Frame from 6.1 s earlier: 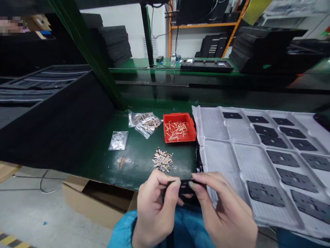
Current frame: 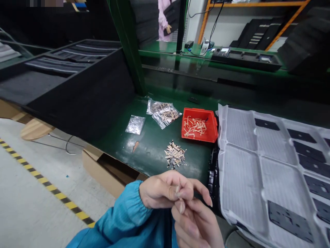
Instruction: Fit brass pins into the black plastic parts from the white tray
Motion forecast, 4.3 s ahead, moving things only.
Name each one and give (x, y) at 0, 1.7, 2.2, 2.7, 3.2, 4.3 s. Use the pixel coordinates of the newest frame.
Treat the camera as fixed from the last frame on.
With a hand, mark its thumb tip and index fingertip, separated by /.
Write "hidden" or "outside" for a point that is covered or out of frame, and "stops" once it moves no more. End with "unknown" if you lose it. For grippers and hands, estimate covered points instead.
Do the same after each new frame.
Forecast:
black plastic plate: (267, 125) (267, 125) (267, 125) (269, 122) (294, 117) (211, 186)
small metal pin strip: (180, 197) (136, 139) (201, 206) hidden hidden (218, 179)
left hand: (184, 199)/(177, 203) (126, 135)/(147, 123) (210, 169)/(210, 150) (273, 121)/(271, 113) (298, 122)/(294, 117) (218, 184)/(217, 183)
right hand: (185, 197)/(181, 213) (197, 172)/(196, 164) (208, 187)/(192, 199) unknown

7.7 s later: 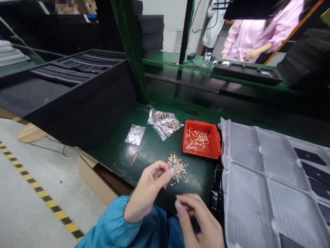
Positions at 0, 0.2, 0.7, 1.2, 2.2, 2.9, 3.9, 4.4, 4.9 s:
black plastic plate: (294, 242) hidden hidden hidden outside (223, 212) (227, 234) (233, 235) (232, 227)
small metal pin strip: (172, 170) (172, 176) (173, 178) (151, 151) hidden (227, 205) (238, 226) hidden hidden
left hand: (173, 170)/(168, 176) (176, 168)/(171, 176) (173, 171)/(170, 170) (145, 148)/(147, 152) outside/(299, 242) (220, 208)/(219, 205) (217, 202)/(220, 220) (214, 206)/(217, 231) (209, 197)/(211, 215)

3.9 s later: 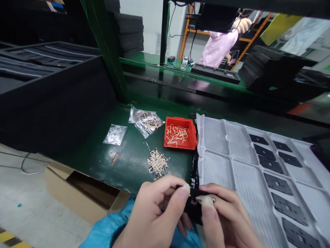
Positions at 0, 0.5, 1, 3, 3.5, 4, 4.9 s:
black plastic plate: (193, 205) (192, 204) (189, 197) (196, 213) hidden hidden (187, 113)
small metal pin strip: hidden hidden hidden hidden hidden (148, 159) (148, 167)
left hand: (188, 183)/(193, 199) (187, 187)/(190, 209) (182, 180)/(185, 196) (197, 212)/(201, 215) (170, 104)/(169, 98) (142, 155)/(143, 162) (139, 154)/(144, 160)

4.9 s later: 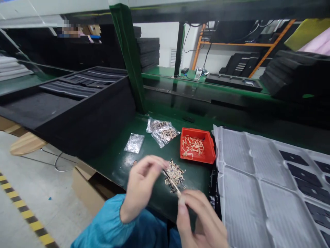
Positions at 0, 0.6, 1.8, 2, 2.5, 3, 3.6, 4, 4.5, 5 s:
black plastic plate: outside outside (256, 234) (220, 209) (200, 202) (198, 206) (200, 209) (209, 212) (213, 229) outside
small metal pin strip: (168, 177) (192, 221) (255, 223) (224, 206) (209, 200) (207, 200) hidden hidden hidden hidden
left hand: (159, 164)/(164, 170) (203, 245)/(203, 183) (243, 224)/(241, 212) (213, 207)/(220, 201) (197, 204)/(206, 203) (202, 207)/(205, 206) (200, 200)/(200, 210) (203, 196)/(192, 206) (200, 213)/(199, 224) outside
right hand: (184, 198)/(181, 197) (202, 209)/(189, 222) (251, 232)/(253, 230) (228, 220)/(225, 218) (213, 208)/(211, 213) (211, 207)/(208, 212) (212, 214)/(210, 209) (205, 203)/(216, 191) (221, 224)/(218, 218) outside

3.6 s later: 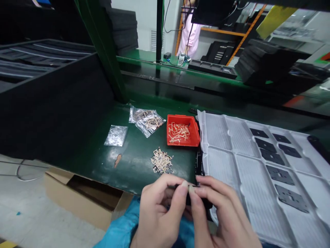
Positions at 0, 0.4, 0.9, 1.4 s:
black plastic plate: (189, 193) (201, 195) (212, 221) hidden
left hand: (188, 183)/(189, 192) (191, 179)/(181, 191) (189, 195)/(188, 206) (195, 240)/outside
right hand: (200, 193)/(198, 190) (193, 184)/(203, 172) (208, 200)/(205, 196) outside

